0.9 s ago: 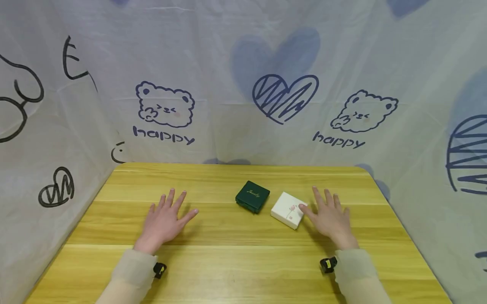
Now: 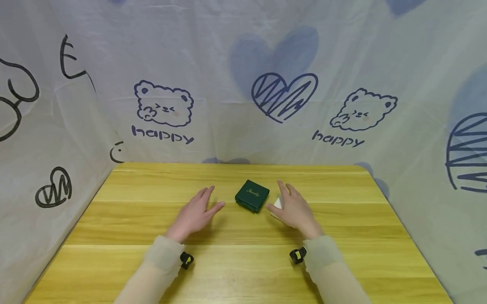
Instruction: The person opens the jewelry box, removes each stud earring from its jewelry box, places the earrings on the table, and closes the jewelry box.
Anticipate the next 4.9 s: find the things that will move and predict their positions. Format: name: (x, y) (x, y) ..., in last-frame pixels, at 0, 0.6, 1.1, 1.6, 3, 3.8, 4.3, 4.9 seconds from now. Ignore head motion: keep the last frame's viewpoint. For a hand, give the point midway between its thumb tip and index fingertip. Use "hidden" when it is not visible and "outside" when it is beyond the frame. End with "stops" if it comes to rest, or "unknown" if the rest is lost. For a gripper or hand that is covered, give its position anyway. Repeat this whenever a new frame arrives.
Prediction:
green jewelry box lid with gold lettering: (253, 194) (253, 194) (251, 194) (248, 196) (238, 222) (238, 227) stops
green jewelry box base with black insert: (250, 205) (250, 205) (249, 205) (247, 207) (238, 237) (239, 243) stops
left hand: (219, 192) (231, 191) (238, 193) (238, 193) (227, 217) (227, 225) (225, 226) (232, 224)
right hand: (269, 190) (257, 193) (256, 195) (254, 196) (245, 219) (245, 223) (243, 222) (240, 224)

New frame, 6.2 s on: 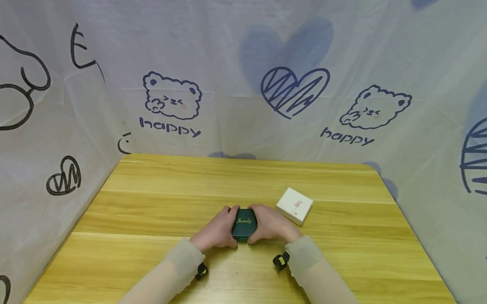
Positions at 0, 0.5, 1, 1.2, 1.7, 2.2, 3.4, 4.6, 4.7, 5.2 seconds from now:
green jewelry box lid with gold lettering: (244, 223) (243, 223) (244, 221) (243, 221) (244, 222) (244, 222) (251, 218) (251, 189) stops
right hand: (245, 223) (245, 221) (246, 220) (246, 221) (246, 221) (246, 221) (253, 216) (254, 189) stops

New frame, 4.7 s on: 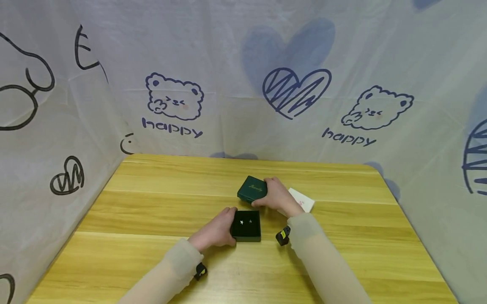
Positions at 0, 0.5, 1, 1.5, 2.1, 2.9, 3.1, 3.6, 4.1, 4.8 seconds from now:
right hand: (255, 189) (254, 190) (255, 191) (254, 187) (257, 189) (251, 212) (251, 216) stops

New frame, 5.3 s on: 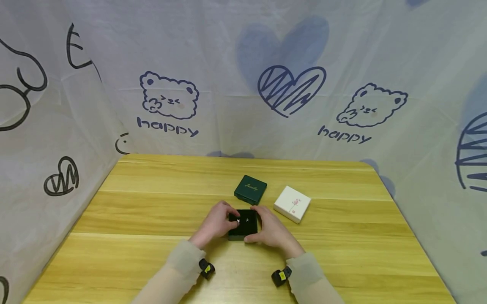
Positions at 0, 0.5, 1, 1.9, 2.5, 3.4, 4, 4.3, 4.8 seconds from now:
small stud earring: (238, 221) (239, 222) (239, 221) (234, 222) (206, 214) (163, 207) (160, 210) stops
left hand: (238, 217) (238, 217) (238, 218) (233, 219) (206, 210) (165, 205) (162, 208) (161, 208) (161, 201)

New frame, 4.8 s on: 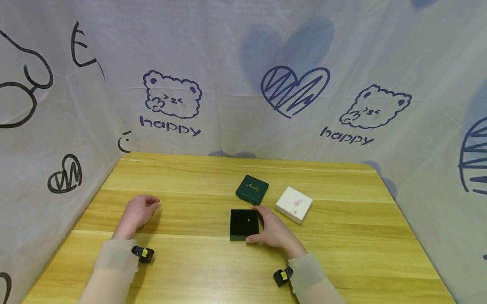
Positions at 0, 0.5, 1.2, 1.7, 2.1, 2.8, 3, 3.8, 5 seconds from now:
small stud earring: (249, 220) (249, 220) (249, 220) (249, 220) (248, 220) (249, 220) (250, 221) (247, 222) (208, 211)
left hand: (163, 200) (199, 199) (238, 213) (246, 215) (247, 216) (247, 217) (248, 218) (245, 220) (208, 208)

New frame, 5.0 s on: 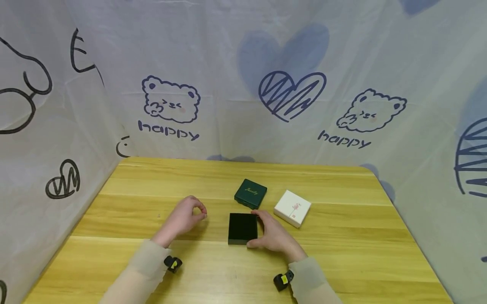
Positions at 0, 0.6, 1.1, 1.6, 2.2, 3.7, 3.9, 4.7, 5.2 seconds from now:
small stud earring: (206, 215) (163, 211) (152, 214) stops
left hand: (206, 212) (166, 210) (154, 212) (154, 213) (155, 209) (226, 215) (229, 216) (233, 222) (233, 222)

